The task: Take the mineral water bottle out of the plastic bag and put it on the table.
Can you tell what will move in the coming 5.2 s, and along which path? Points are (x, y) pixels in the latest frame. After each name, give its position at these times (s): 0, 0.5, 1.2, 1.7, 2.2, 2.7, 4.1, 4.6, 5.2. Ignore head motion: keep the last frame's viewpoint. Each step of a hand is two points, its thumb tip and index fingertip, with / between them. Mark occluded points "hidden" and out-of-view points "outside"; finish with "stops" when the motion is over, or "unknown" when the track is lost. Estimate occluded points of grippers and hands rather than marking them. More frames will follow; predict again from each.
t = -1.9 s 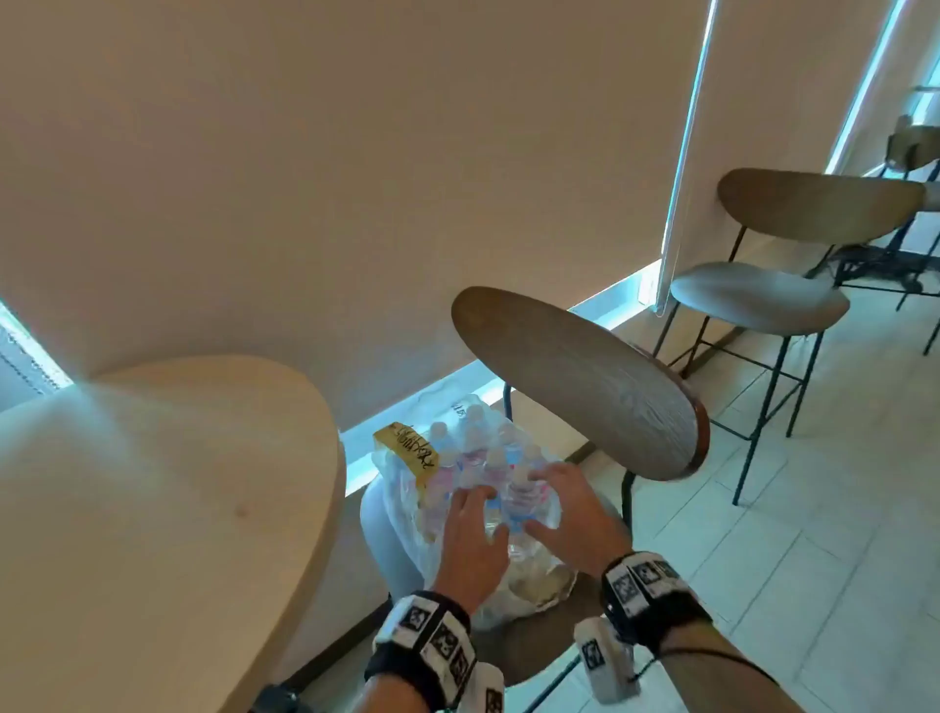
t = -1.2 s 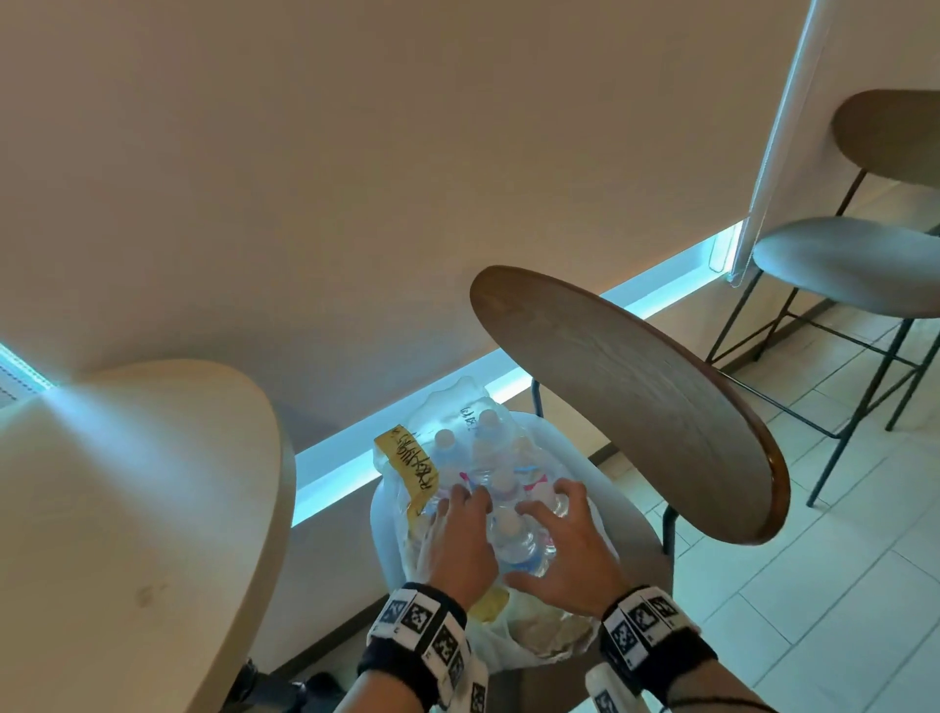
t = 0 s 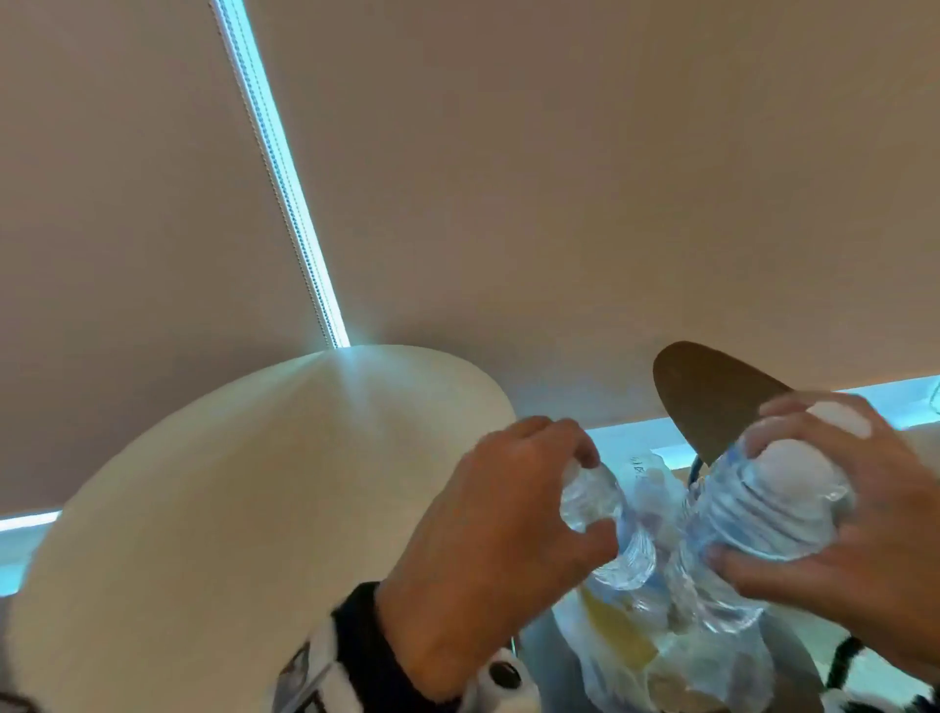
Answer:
clear water bottle with pink and blue label: (605, 522) outside outside outside outside stops
clear water bottle with pink and blue label: (752, 526) (154, 504) (52, 545) (64, 539) (52, 528) stops
clear water bottle with pink and blue label: (830, 434) (240, 386) (103, 439) stops
clear water bottle with pink and blue label: hidden hidden hidden hidden hidden (636, 584) (638, 505) (118, 536) (138, 513)
clear water bottle with pink and blue label: hidden hidden hidden hidden hidden (727, 614) (752, 515) (339, 410) (215, 430)
left hand: (632, 535)/(617, 460) (25, 477)/(20, 405) outside outside unknown
right hand: (721, 589)/(732, 466) (103, 537)/(100, 417) outside outside (202, 578)/(235, 457) (693, 652)/(702, 649) (719, 505)/(740, 490) (322, 448)/(354, 351) (195, 456)/(213, 385)

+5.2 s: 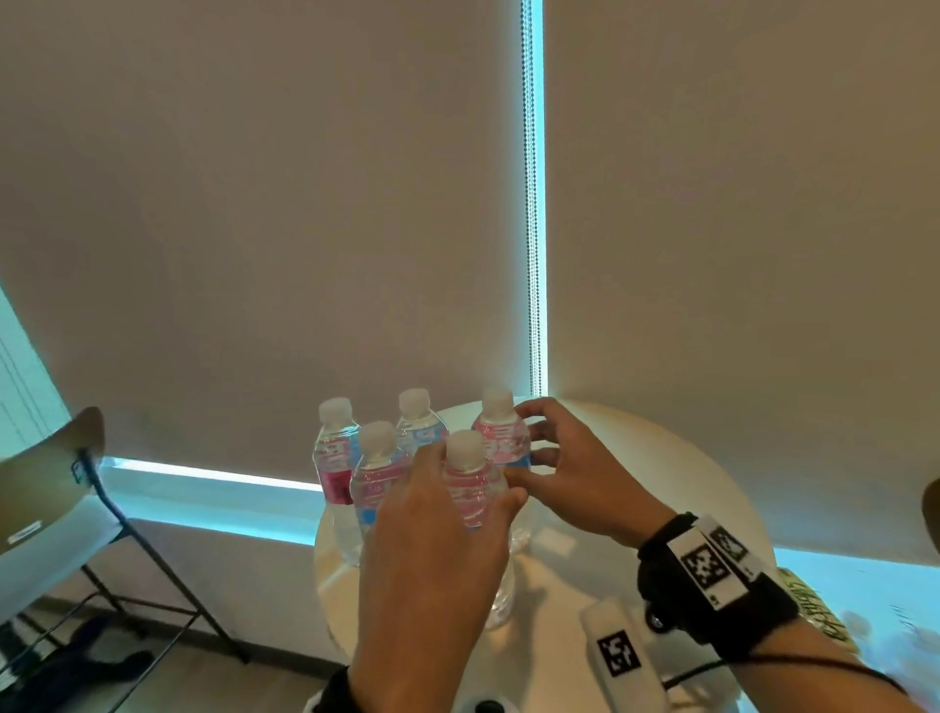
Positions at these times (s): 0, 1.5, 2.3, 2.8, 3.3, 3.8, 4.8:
clear water bottle with pink and blue label: hidden hidden hidden outside outside (549, 562) (526, 545)
clear water bottle with pink and blue label: outside outside outside outside outside (592, 475) (549, 457)
left hand: (529, 483)/(466, 438) outside outside outside outside (618, 585)/(532, 498) outside/(673, 512)
right hand: (489, 475)/(503, 417) outside outside outside outside (585, 473)/(594, 413) (593, 477)/(607, 415)

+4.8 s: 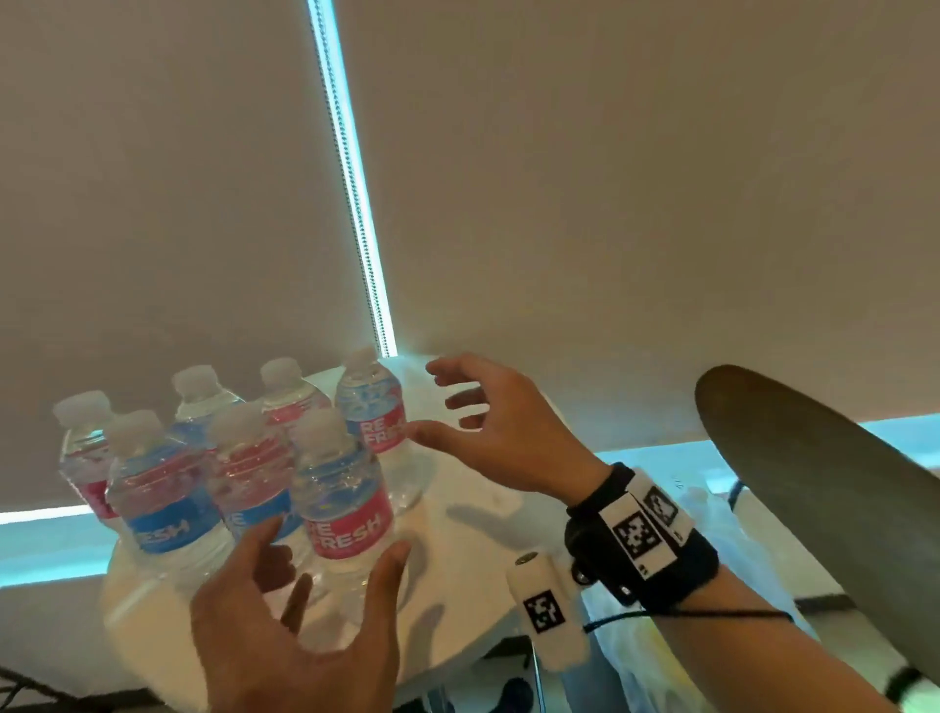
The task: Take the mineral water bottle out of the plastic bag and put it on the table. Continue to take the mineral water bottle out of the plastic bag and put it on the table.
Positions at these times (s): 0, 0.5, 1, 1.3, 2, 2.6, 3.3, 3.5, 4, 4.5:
clear water bottle with pink and blue label: (655, 537) (655, 537) (655, 537) (657, 531) (691, 572) (647, 490) (450, 423) stops
clear water bottle with pink and blue label: (691, 548) (691, 548) (691, 548) (695, 539) (730, 611) (732, 424) (474, 389) stops
left hand: (577, 613)/(423, 447) (754, 657)/(758, 643) (683, 575)/(652, 523) (676, 544)/(649, 489) (698, 599)/(710, 549) (713, 518)/(664, 431) (485, 429)/(442, 382) (487, 427)/(396, 351) (604, 467)/(515, 390) (732, 574)/(742, 557)
right hand: (407, 428)/(424, 366) (747, 624)/(745, 609) (697, 561)/(696, 551) (680, 538)/(694, 535) (718, 609)/(729, 576) (733, 446)/(728, 369) (453, 403)/(459, 367) (448, 403)/(457, 364) (559, 420)/(565, 384) (715, 621)/(707, 614)

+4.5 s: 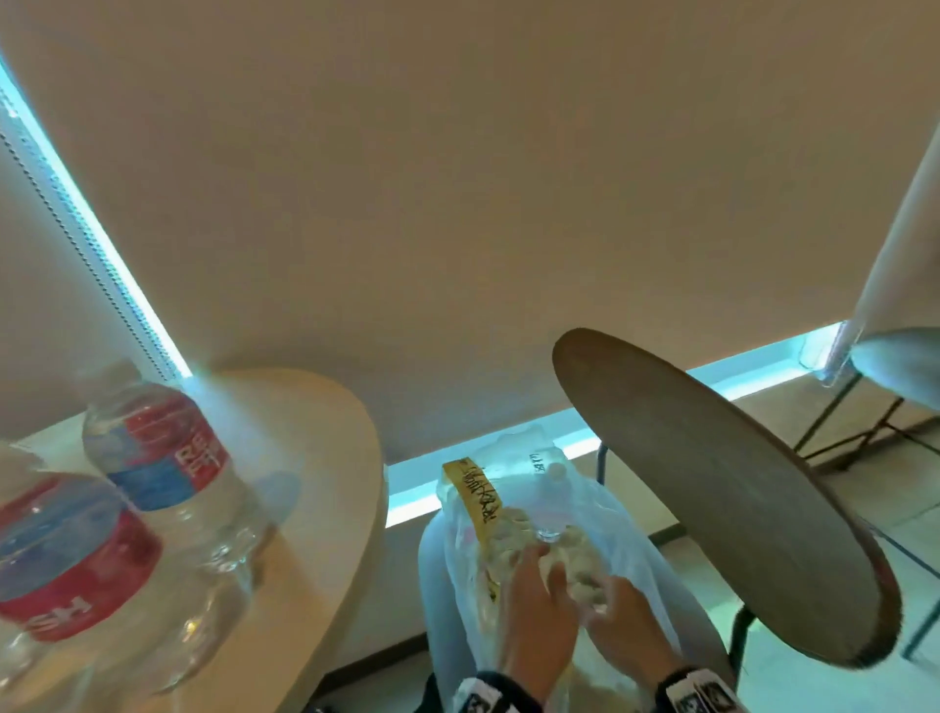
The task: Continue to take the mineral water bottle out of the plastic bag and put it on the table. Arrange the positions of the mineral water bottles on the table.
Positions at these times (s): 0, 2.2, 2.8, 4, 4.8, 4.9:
clear water bottle with pink and blue label: hidden hidden (221, 483) (263, 447) stops

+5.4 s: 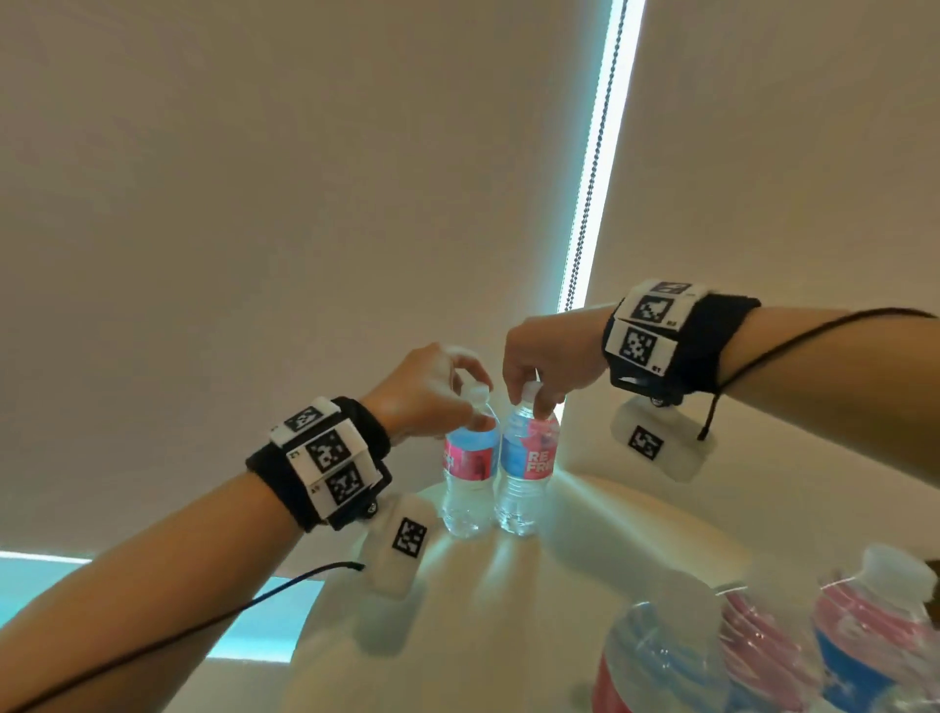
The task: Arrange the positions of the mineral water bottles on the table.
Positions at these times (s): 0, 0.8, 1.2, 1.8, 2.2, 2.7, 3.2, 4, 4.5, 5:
clear water bottle with pink and blue label: (470, 460) (483, 433) (488, 448) (488, 448) (488, 448) (488, 448) (488, 448) (488, 448) hidden hidden
clear water bottle with pink and blue label: (527, 459) (531, 433) (542, 453) (542, 453) (542, 453) (542, 453) (542, 453) (542, 453) hidden hidden
clear water bottle with pink and blue label: (767, 647) (767, 647) (767, 647) (768, 680) (656, 539) (588, 435) (588, 435) (750, 489) stops
clear water bottle with pink and blue label: (874, 632) (874, 632) (874, 632) (857, 634) (741, 536) (637, 441) (635, 438) (804, 470) stops
left hand: (493, 424)/(493, 391) (507, 392)/(496, 356) (601, 359)/(589, 310) (811, 638)/(801, 586) (675, 475)/(691, 463) (607, 390)/(611, 378) (608, 391)/(611, 377) (796, 538)/(787, 495) unknown
right hand: (534, 415)/(512, 398) (542, 396)/(513, 372) (636, 346)/(613, 326) (919, 617)/(829, 574) (761, 473)/(721, 456) (647, 394)/(622, 385) (643, 396)/(612, 380) (811, 450)/(755, 418) unknown

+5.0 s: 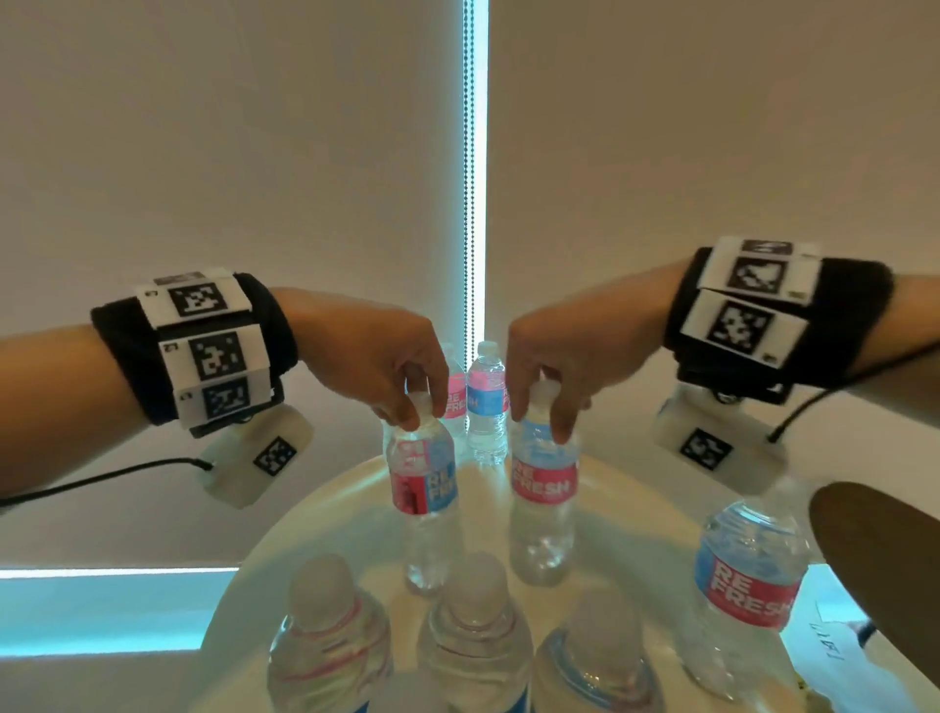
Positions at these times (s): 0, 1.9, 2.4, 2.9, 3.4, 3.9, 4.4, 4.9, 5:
clear water bottle with pink and blue label: (598, 659) (598, 659) (595, 598) (593, 546) (507, 418) (500, 427) (501, 421) (500, 442) (500, 442)
clear water bottle with pink and blue label: (746, 588) (746, 588) (743, 580) (683, 507) (566, 415) (546, 423) (547, 422) (547, 439) (547, 439)

